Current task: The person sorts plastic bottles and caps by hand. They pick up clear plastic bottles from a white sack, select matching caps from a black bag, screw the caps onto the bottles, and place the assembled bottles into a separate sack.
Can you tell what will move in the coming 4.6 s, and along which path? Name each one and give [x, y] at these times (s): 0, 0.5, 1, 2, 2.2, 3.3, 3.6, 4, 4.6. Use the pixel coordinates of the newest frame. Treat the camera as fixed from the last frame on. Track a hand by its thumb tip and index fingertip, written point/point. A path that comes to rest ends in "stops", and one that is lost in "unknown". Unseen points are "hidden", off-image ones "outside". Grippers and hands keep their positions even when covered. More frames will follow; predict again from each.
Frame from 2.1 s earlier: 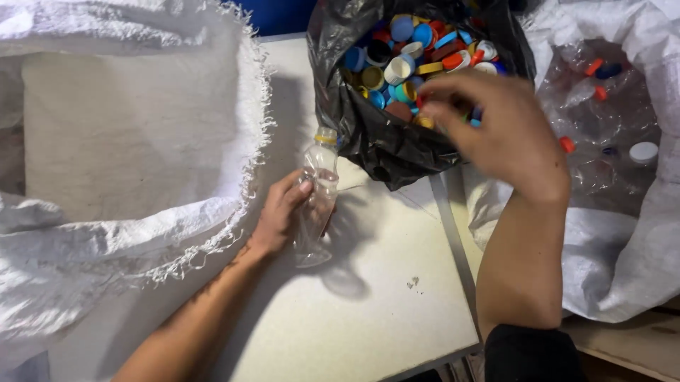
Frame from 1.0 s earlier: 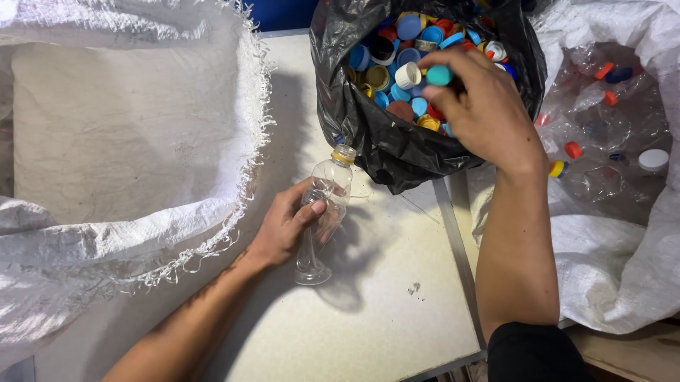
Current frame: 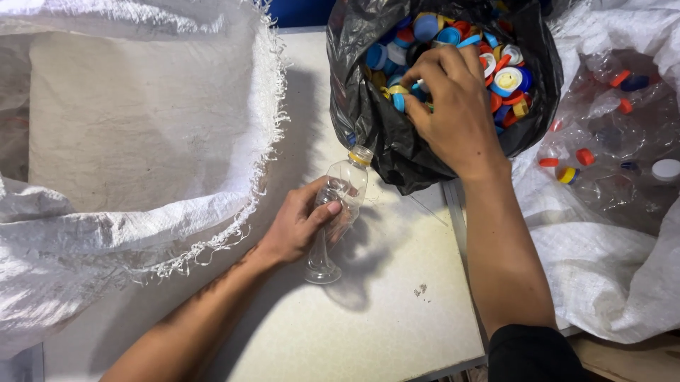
yellow bottle cap: [427, 64] [466, 50] [371, 143] [357, 150] [365, 163] hidden hidden hidden hidden
left hand: [339, 203]/[349, 205] [340, 204]/[351, 202] [341, 209]/[355, 200] [323, 199]/[348, 190] [329, 208]/[353, 200] [303, 187]/[345, 177] [307, 188]/[347, 179] [315, 185]/[352, 185] [345, 189]/[350, 193]
right hand: [406, 97]/[407, 82] [462, 66]/[460, 37] [377, 161]/[367, 125] [377, 175]/[353, 115] [367, 179]/[348, 153] unknown

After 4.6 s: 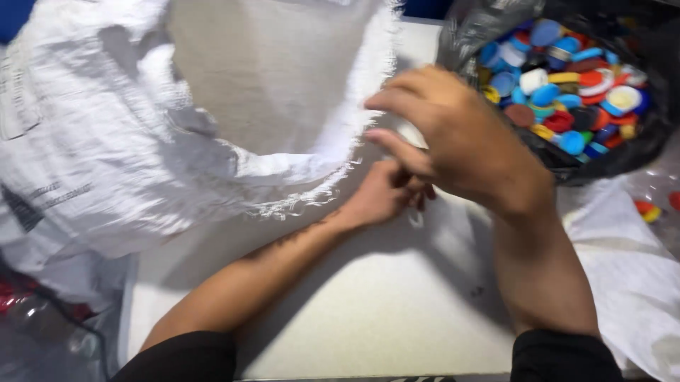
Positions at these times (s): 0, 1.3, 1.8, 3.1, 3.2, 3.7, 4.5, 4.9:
crushed clear bottle with red neck ring: hidden hidden hidden [443, 151] [434, 166] [418, 184] [419, 193] [421, 194]
left hand: [429, 177]/[432, 183] [428, 151]/[434, 162] [420, 145]/[429, 157] [395, 142]/[429, 147] [397, 144]/[424, 142] [414, 158]/[427, 173] [428, 172]/[425, 174] [429, 175]/[427, 175]
right hand: [373, 135]/[372, 101] [282, 171]/[268, 156] [209, 79]/[189, 69] [473, 181]/[466, 162] [453, 214]/[443, 196] [589, 120]/[601, 97] [643, 109]/[651, 88] [605, 101]/[621, 76]

